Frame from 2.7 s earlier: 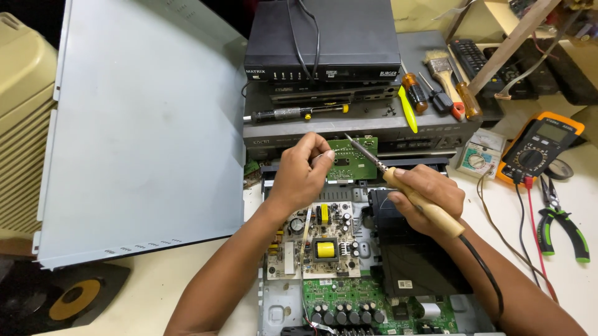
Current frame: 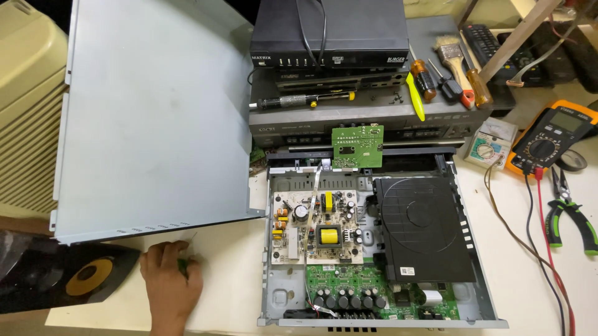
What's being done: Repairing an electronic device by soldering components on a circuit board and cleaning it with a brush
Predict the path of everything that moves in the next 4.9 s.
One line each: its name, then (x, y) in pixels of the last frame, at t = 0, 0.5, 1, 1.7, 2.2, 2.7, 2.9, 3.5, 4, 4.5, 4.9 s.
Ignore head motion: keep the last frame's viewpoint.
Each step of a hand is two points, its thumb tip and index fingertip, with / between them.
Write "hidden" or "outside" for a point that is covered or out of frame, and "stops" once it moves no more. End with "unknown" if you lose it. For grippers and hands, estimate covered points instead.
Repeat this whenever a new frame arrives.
green spool of solder wire: (183, 268) hidden hidden hidden (167, 260) stops
neon yellow toothbrush: (415, 96) (415, 96) (415, 96) (415, 96) (428, 83) (384, 191) (369, 221) (405, 146) (369, 151) (377, 134) (366, 157)
left hand: (186, 264)/(186, 245) (182, 250)/(185, 240) (176, 259)/(184, 235) (176, 255)/(178, 231) (188, 258)/(183, 258) (304, 230)/(288, 210) (327, 213)/(319, 179) (318, 140)/(318, 132) (336, 166)/(328, 160) (336, 167)/(327, 164) (336, 166)/(327, 164)

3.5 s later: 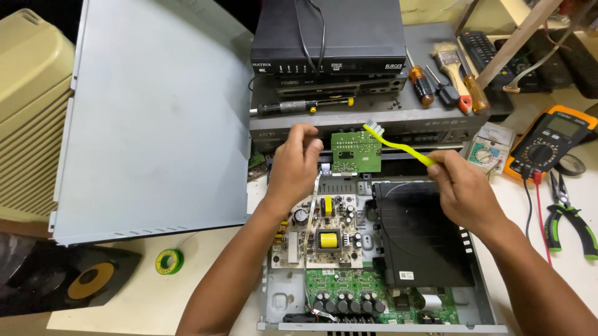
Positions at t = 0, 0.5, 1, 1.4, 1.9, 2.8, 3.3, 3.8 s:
neon yellow toothbrush: (404, 147) (368, 152) (376, 136) (365, 159) (430, 86) (403, 99) stops
brown test leads with red and black probes: (490, 175) (490, 175) (490, 175) (490, 175) (490, 175) (490, 175) (510, 231) (495, 218)
left hand: (318, 142)/(318, 134) (336, 168)/(327, 161) (336, 169)/(326, 166) (336, 167)/(326, 166) (337, 165)/(324, 167) (337, 166)/(324, 167) (337, 164)/(324, 163) (441, 319)/(439, 288)
right hand: (431, 171)/(428, 163) (398, 159)/(403, 162) (402, 148)/(407, 152) (398, 151)/(400, 152) (441, 115)/(445, 105) (509, 283)/(542, 268) (548, 290)/(548, 290) (556, 256)/(535, 225)

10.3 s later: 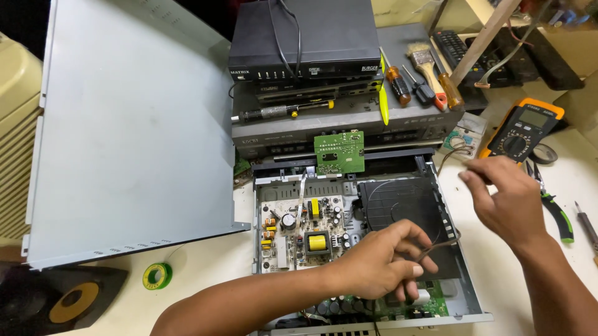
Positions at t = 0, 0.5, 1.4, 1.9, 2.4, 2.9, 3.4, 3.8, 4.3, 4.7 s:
brown test leads with red and black probes: (448, 242) (436, 200) (418, 233) (412, 212) (382, 216) (390, 218) (372, 225) (372, 231) stops
left hand: (422, 265)/(428, 248) (375, 224)/(381, 225) (348, 196)/(357, 193) (327, 172)/(329, 160) (317, 170)/(321, 168) (322, 169)/(323, 166) (321, 157)/(320, 157) (320, 163)/(322, 160) stops
right hand: (463, 179)/(462, 167) (490, 194)/(479, 193) (353, 195)/(352, 190) (343, 172)/(336, 162) (344, 169)/(344, 162) (338, 157)/(332, 151) (348, 145)/(337, 146) (342, 154)/(335, 153) (347, 152)/(337, 152) (348, 150)/(341, 152)

